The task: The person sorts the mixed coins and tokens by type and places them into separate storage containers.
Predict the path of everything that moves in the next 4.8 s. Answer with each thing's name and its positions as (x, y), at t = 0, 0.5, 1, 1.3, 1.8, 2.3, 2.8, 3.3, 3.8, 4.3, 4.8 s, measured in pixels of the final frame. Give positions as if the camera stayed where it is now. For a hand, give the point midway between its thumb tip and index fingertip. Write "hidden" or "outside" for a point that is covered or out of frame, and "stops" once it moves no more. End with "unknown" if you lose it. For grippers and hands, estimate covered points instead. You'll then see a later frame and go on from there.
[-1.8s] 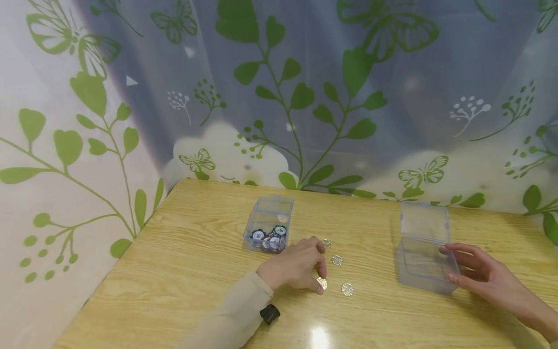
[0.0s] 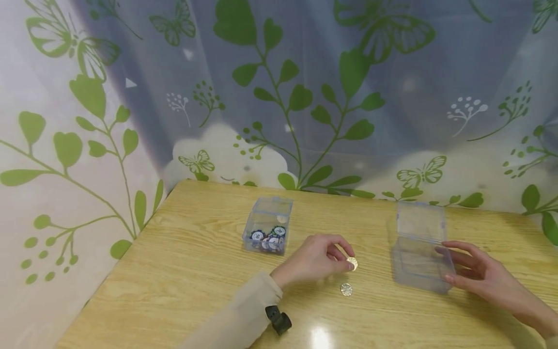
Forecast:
clear plastic box for silver coins: (422, 254) (410, 253) (405, 250) stops
silver coin: (352, 264) (359, 253) (371, 244) (380, 246) (398, 253) (402, 257) (404, 260) (397, 268) (390, 277) stops
left hand: (350, 259) (356, 247) (366, 239) (375, 242) (393, 248) (397, 250) (398, 254) (396, 252) (375, 250) (345, 274) (344, 286)
right hand: (434, 252) (423, 252) (417, 253) stops

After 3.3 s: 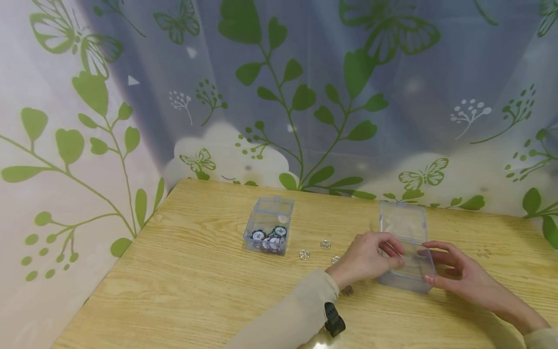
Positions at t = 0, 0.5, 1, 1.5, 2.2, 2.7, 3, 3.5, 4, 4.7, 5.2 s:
silver coin: (398, 270) (390, 278) stops
left hand: (398, 254) (376, 251) (346, 275) (345, 286) (341, 287) (338, 288) (337, 288) (336, 289) (338, 285) stops

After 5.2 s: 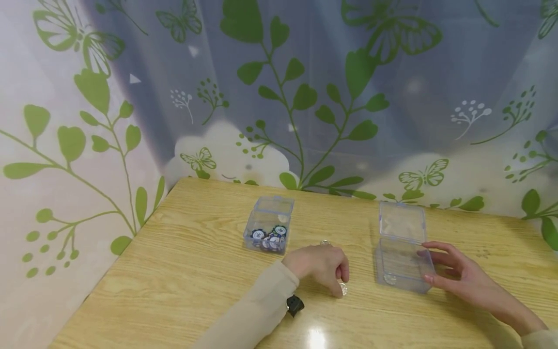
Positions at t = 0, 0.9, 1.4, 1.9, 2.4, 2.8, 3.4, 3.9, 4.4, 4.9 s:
silver coin: (344, 288) (347, 285) (347, 287) (346, 285) (346, 281) (355, 264) (369, 248) (379, 246) (396, 251) (388, 273)
left hand: (338, 284) (341, 281) (339, 281) (338, 282) (341, 275) (349, 259) (363, 243) (374, 241) (390, 246) (386, 242)

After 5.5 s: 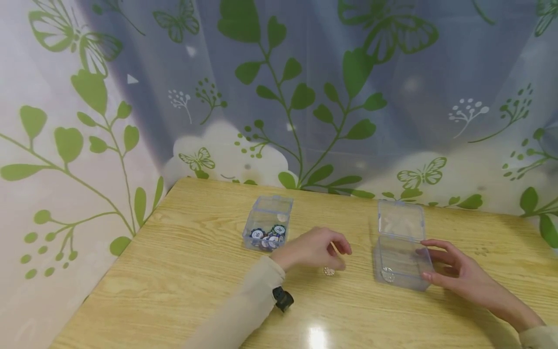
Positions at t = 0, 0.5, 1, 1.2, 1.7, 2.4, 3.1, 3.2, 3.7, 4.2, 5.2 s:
silver coin: (329, 270) (329, 270) (330, 272) (332, 272) (334, 268) (342, 250) (348, 243) (350, 243) (358, 243) (375, 243) (394, 250)
left hand: (344, 258) (327, 268) (325, 269) (326, 269) (329, 265) (339, 247) (347, 242) (349, 241) (357, 241) (372, 240) (392, 246)

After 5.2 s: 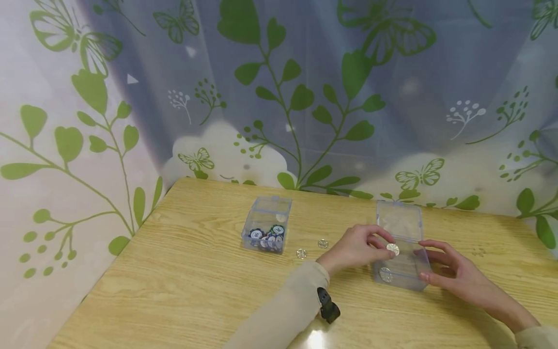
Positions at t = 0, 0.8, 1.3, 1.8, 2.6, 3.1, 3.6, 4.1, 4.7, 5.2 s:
silver coin: (392, 250) (403, 260) stops
silver coin: (323, 243) (323, 243) (323, 243) (323, 243) (328, 240) (334, 251) (332, 246) (330, 243) (332, 243) (341, 237)
left hand: (390, 246) (386, 244) (349, 229) (327, 226) (326, 240) (331, 251) (329, 243) (327, 242) (328, 243) (338, 235)

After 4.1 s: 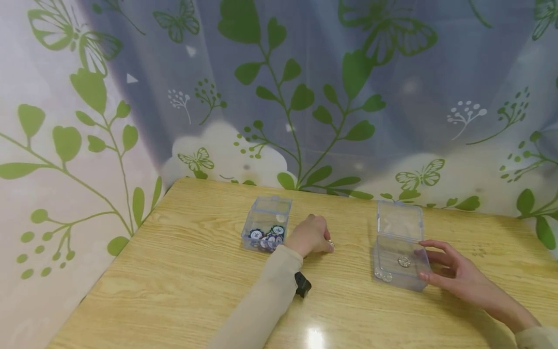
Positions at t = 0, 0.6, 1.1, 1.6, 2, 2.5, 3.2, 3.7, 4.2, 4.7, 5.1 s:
silver coin: (330, 243) (332, 244) (341, 237) (357, 231) (365, 230) (379, 235) (394, 241) (397, 268) stops
left hand: (328, 243) (328, 243) (338, 235) (353, 230) (360, 228) (373, 233) (391, 237) (364, 228) (331, 223) (323, 232) (312, 247)

